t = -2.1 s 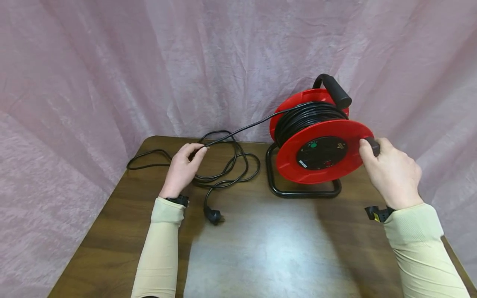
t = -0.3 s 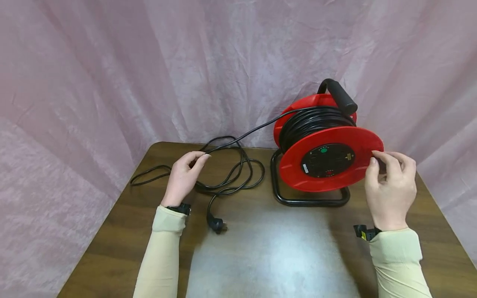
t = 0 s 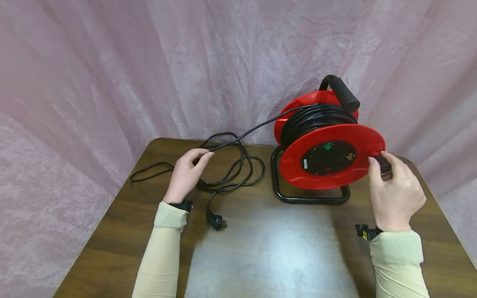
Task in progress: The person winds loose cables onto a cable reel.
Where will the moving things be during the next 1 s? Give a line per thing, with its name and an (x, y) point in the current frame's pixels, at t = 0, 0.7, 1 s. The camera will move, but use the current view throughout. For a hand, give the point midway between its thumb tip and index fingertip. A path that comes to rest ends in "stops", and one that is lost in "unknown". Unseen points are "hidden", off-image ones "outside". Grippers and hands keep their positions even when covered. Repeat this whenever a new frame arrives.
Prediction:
right hand: (375, 155) (373, 172) unknown

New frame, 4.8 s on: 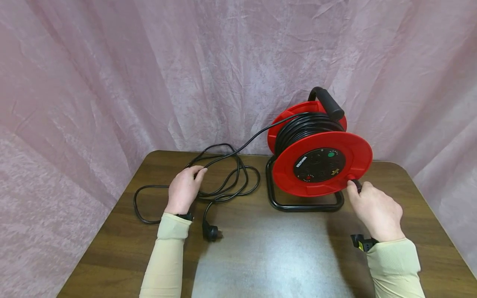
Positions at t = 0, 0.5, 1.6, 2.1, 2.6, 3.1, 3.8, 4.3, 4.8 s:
right hand: (353, 192) (349, 196) (341, 198) (335, 200) (333, 201) (331, 201) (325, 201) (321, 201) (319, 203)

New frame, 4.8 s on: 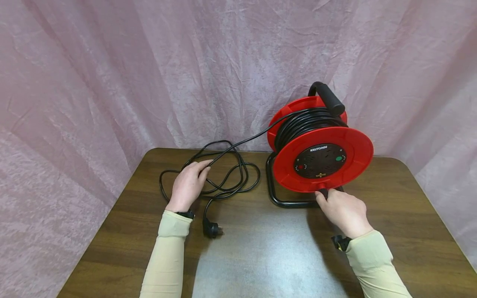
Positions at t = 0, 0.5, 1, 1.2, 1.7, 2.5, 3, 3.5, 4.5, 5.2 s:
left hand: (209, 164) (211, 166) (212, 165) (213, 165) (215, 165) (215, 167) (216, 165) (216, 169) (219, 171) (221, 170)
right hand: (319, 199) (316, 200) (310, 201) (309, 202) (309, 202) (302, 201) (297, 200) (292, 200) (285, 196) (281, 192)

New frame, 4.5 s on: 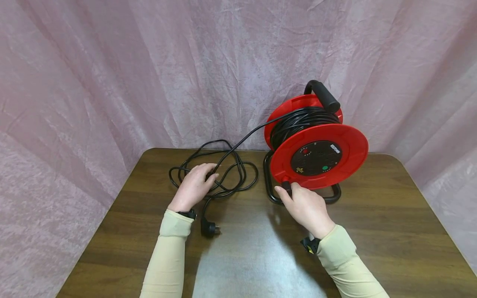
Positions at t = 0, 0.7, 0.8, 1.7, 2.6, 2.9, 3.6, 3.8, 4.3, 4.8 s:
right hand: (282, 194) (278, 190) (278, 190) (273, 183) (272, 176) (273, 174) (274, 172) (274, 172) (275, 171) (280, 163)

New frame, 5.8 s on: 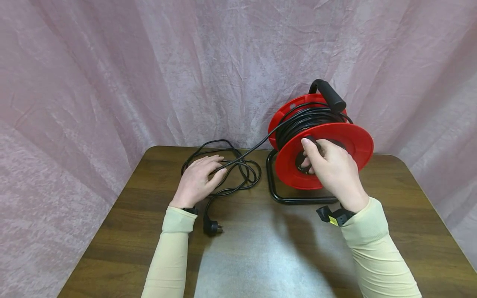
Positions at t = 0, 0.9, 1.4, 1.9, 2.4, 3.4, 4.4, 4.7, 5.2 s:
left hand: (223, 170) (225, 170) (223, 167) (225, 168) (226, 168) (232, 168) (235, 166) stops
right hand: (302, 148) (324, 142) (338, 141) (342, 141) (344, 141) (355, 144) (361, 146) stops

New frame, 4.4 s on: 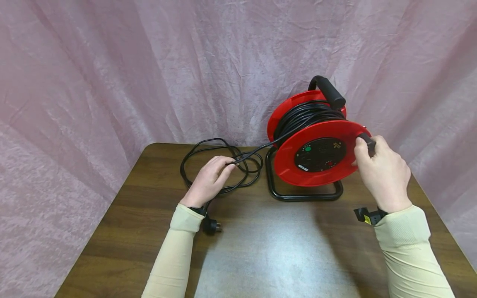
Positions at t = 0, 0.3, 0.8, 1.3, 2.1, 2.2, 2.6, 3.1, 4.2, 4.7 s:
right hand: (361, 145) (363, 145) (363, 145) (363, 150) (365, 156) (365, 156) (366, 156) (366, 157) (364, 171) unknown

